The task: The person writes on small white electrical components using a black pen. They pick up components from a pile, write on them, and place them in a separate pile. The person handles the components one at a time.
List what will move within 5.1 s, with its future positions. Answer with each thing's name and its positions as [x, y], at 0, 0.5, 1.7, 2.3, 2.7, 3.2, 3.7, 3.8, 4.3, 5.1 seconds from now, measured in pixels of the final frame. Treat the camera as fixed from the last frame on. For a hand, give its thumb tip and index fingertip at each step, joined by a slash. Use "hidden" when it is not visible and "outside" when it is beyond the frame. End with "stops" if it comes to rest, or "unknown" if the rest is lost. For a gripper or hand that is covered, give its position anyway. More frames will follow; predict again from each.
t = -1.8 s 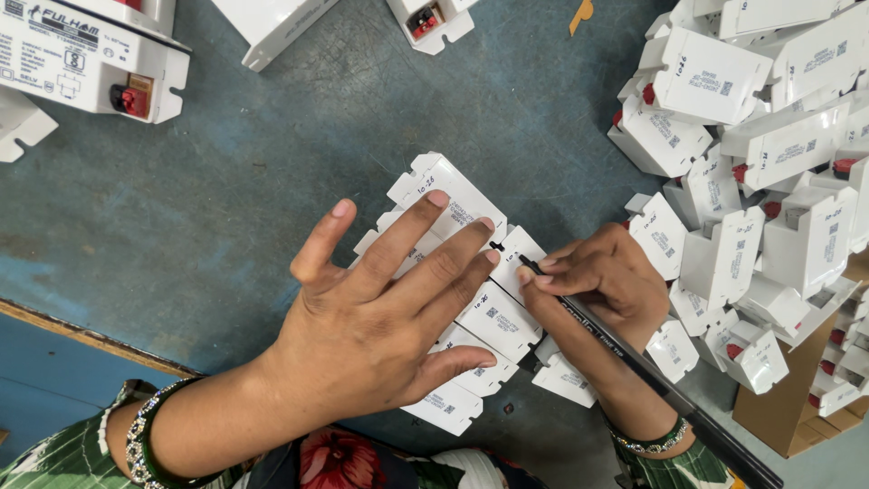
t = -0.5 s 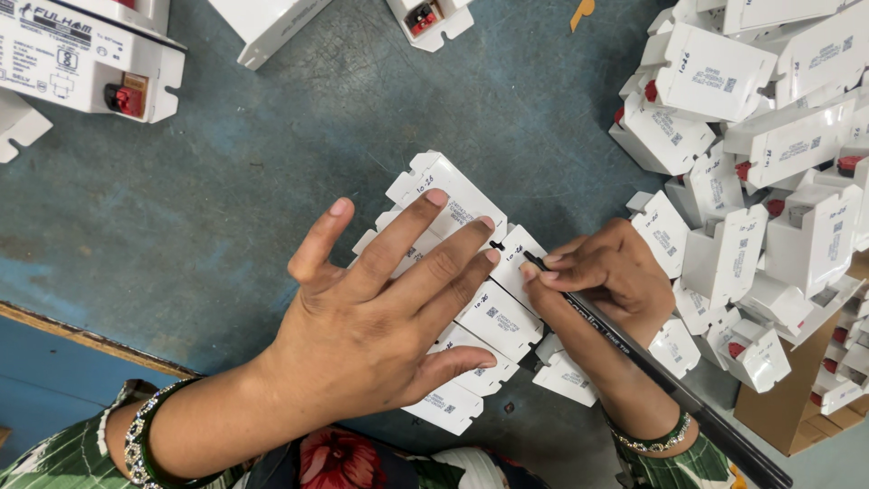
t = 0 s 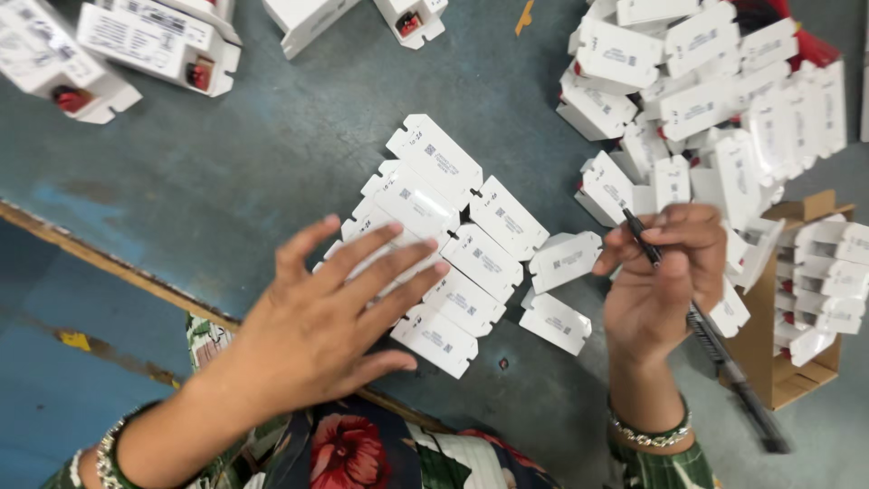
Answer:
black pen: [703, 329] [638, 435] [629, 443] [568, 469] [553, 461] [539, 456] stops
batch of white components: [437, 244] [485, 184] [502, 212] stops
small white component: [555, 323] [555, 323] [467, 405] [455, 384] [452, 383] stops
small white component: [565, 261] [565, 261] [492, 379] [484, 357] [482, 348] stops
left hand: [416, 361]/[440, 269] [455, 273]/[492, 223] [437, 408]/[506, 353] [439, 393]/[494, 328] [432, 389]/[486, 347] [438, 381]/[494, 351] [439, 381]/[492, 351] [441, 381]/[491, 352] [436, 395]/[489, 352] [434, 394]/[488, 351]
right hand: [667, 261]/[647, 243] [651, 394]/[609, 349] [627, 388]/[598, 352] [465, 401]/[486, 412] [459, 393]/[482, 406] [456, 387]/[481, 402] stops

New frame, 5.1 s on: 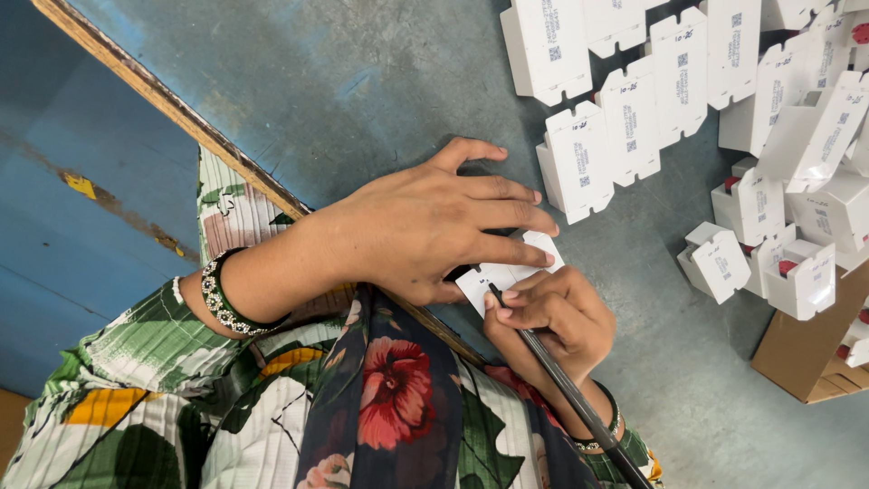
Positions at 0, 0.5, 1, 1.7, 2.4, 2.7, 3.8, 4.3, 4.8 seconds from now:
black pen: [568, 387] [570, 386] [569, 385] [576, 385] [616, 370] stops
left hand: [456, 302]/[533, 267] [460, 298]/[535, 267] [457, 298]/[535, 267] [460, 294]/[530, 265] [463, 285]/[526, 240] stops
right hand: [485, 300]/[513, 318] [486, 298]/[513, 314] [486, 300]/[510, 313] [491, 296]/[514, 311] [519, 272]/[547, 287] [520, 273]/[547, 287] [530, 267]/[555, 285] stops

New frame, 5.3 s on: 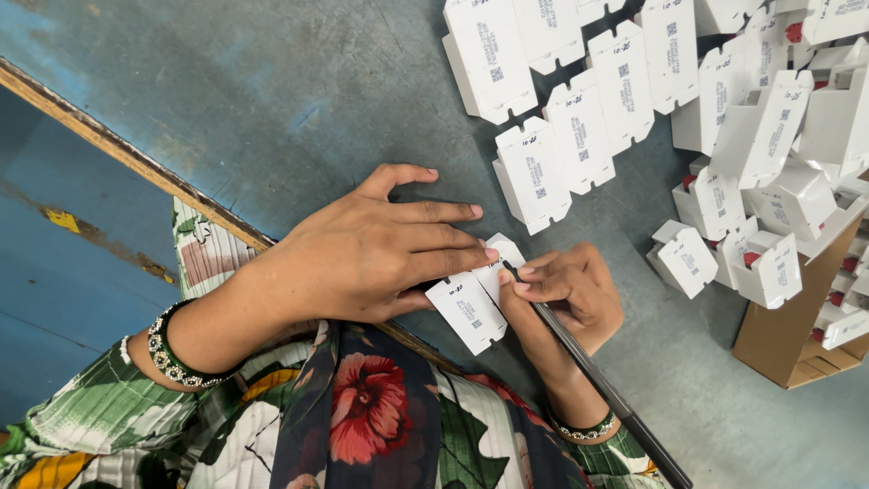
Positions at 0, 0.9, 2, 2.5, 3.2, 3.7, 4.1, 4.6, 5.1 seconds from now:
black pen: [596, 375] [643, 403] [563, 400] [553, 400] [553, 399] [628, 373] [671, 310] [686, 290] [563, 261]
batch of white components: [565, 95] [565, 95] [565, 95] [565, 95] [565, 95] [565, 95] [565, 95] [565, 95] [588, 59]
small white component: [467, 312] [464, 320] [445, 333] [443, 335] [442, 334] [443, 336] [462, 331] [623, 123] hidden
small white component: [501, 266] [507, 297] [486, 304] [484, 305] [484, 304] [488, 313] [502, 309] [695, 87] hidden
left hand: [433, 307]/[489, 261] [421, 331]/[518, 276] [424, 350]/[505, 277] [439, 355]/[502, 278] [433, 351]/[500, 276] [433, 349]/[503, 276] [427, 326]/[535, 292] [594, 162]/[798, 14] outside
right hand: [502, 278]/[524, 292] [653, 350]/[623, 311] [484, 313]/[505, 328] [477, 311]/[497, 323] [478, 312]/[496, 324] [569, 291]/[591, 310] [686, 257]/[666, 243] [727, 241]/[683, 217] [615, 258]/[571, 184]

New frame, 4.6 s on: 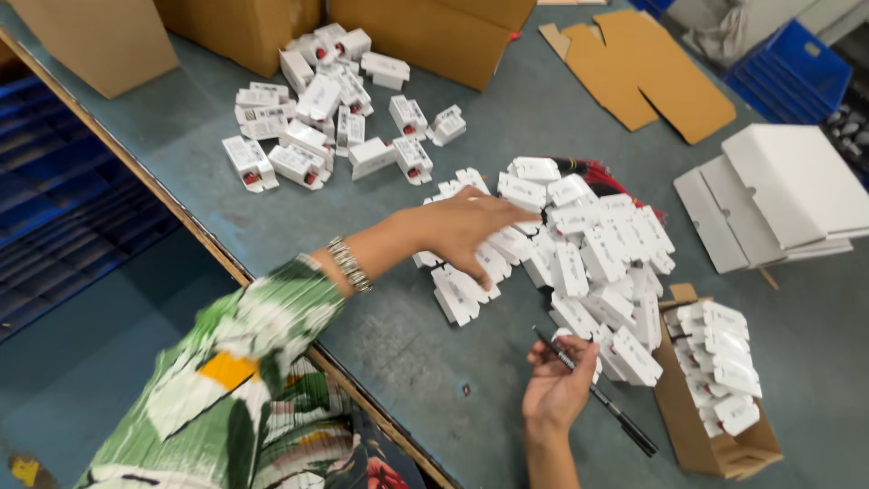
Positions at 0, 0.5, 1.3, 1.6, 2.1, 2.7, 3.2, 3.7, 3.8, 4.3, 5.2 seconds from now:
black pen: [595, 391] [489, 357] [480, 360] [496, 333] [464, 362] [462, 348] [470, 337] [468, 344] [464, 348] [447, 382] [572, 427]
batch of white components: [464, 258] [474, 249] [479, 266] [484, 262] [481, 269] [481, 269] [481, 269] [481, 269] [481, 269] [481, 269] [514, 293]
small white component: [447, 125] [447, 125] [447, 125] [447, 125] [447, 125] [437, 121] [407, 264] stops
small white component: [386, 69] [386, 69] [386, 69] [386, 69] [386, 69] [386, 69] [381, 54] [413, 188] stops
small white component: hidden hidden hidden hidden hidden hidden [433, 132] [433, 132] [433, 132] [441, 153] [441, 206]
left hand: [482, 282]/[533, 215] [491, 203]/[469, 175] [499, 173]/[479, 152] [529, 191]/[490, 160] [436, 99]/[422, 80] [459, 128]/[467, 99] [411, 82]/[401, 54] [395, 126]/[398, 99] [403, 150]/[409, 134] [447, 177]/[465, 141] [524, 407]/[544, 330]
right hand: [599, 346]/[567, 337] [516, 342]/[481, 307] [447, 342]/[464, 330] [442, 334]/[462, 319] [418, 366]/[438, 341] [435, 338]/[433, 337] [439, 322]/[438, 324] [429, 333]/[435, 330] [418, 352]/[437, 335] [420, 367]/[440, 336] [577, 373]/[593, 375]

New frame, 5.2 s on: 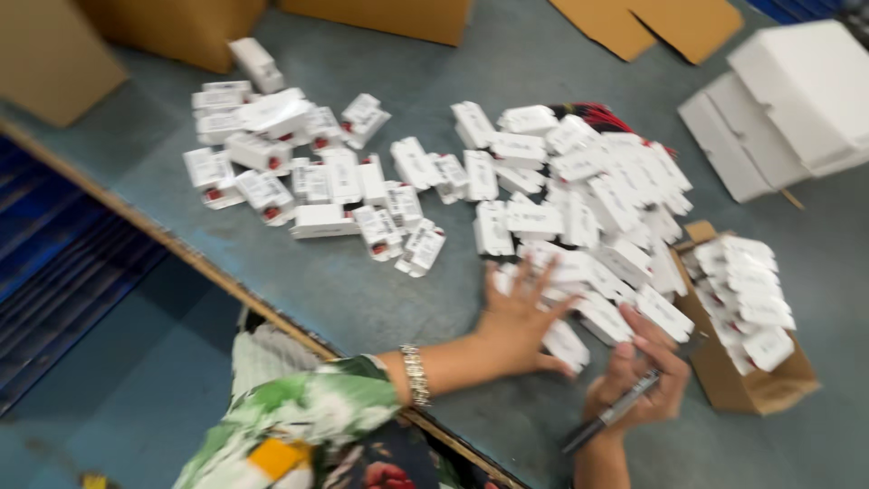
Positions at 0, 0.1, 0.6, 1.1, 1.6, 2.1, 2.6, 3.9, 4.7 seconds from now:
black pen: [627, 399] [634, 392] [542, 381] [479, 368] [502, 381] [568, 383] [548, 375] [554, 374] [542, 374]
small white component: [421, 249] [421, 249] [425, 251] [467, 333] [446, 381] stops
small white component: [414, 163] [414, 163] [414, 163] [414, 163] [409, 164] [489, 330] [462, 345] stops
small white component: [448, 177] [448, 177] [448, 177] [448, 177] [448, 177] [448, 177] [453, 183] [478, 321] [478, 321]
small white component: [377, 232] [377, 232] [377, 232] [377, 232] [377, 232] [377, 232] [377, 232] [376, 246] [403, 288]
small white component: [403, 205] [403, 205] [403, 205] [403, 205] [403, 205] [403, 205] hidden [396, 215] [419, 255]
left hand: [566, 376]/[576, 294] [579, 377]/[593, 301] [431, 273]/[431, 243] [441, 257]/[448, 240] [398, 184]/[413, 151] [472, 400]/[498, 319] [459, 212]/[481, 160] [380, 270]/[427, 220] [393, 305]/[412, 217]
right hand: [625, 341]/[643, 340] [627, 339]/[643, 338] [525, 332]/[542, 329] [460, 349]/[465, 329] [513, 331]/[518, 323] [570, 338]/[571, 329] [545, 330]/[545, 322] [550, 326]/[549, 319] [535, 326]/[535, 321]

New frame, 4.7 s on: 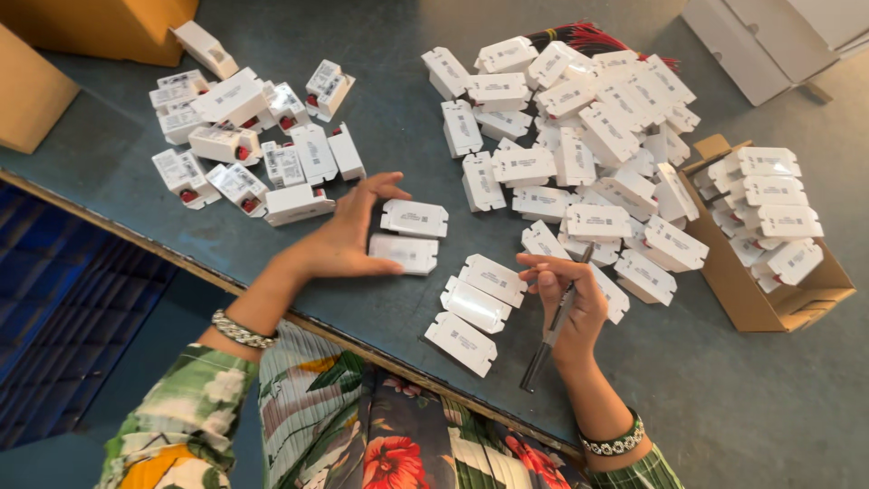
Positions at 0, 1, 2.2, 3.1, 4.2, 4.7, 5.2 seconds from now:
black pen: [557, 319] [547, 328] [483, 334] stops
small white component: [414, 219] [429, 242] stops
small white component: [299, 204] [276, 224] [404, 300] stops
small white component: [346, 152] [346, 152] [355, 148] [407, 189] [381, 203] stops
small white component: [314, 153] [314, 153] [314, 153] [314, 153] [324, 151] [319, 222] [363, 231]
left hand: [399, 273]/[402, 181] [274, 239]/[273, 203] [362, 174]/[354, 127] [405, 197]/[424, 173] [352, 166]/[320, 133] [315, 262]/[322, 199] [326, 177]/[288, 126]
right hand: [544, 272]/[544, 267] [539, 269]/[539, 265] [451, 374]/[457, 279] [450, 372]/[455, 281] [452, 371]/[456, 282] stops

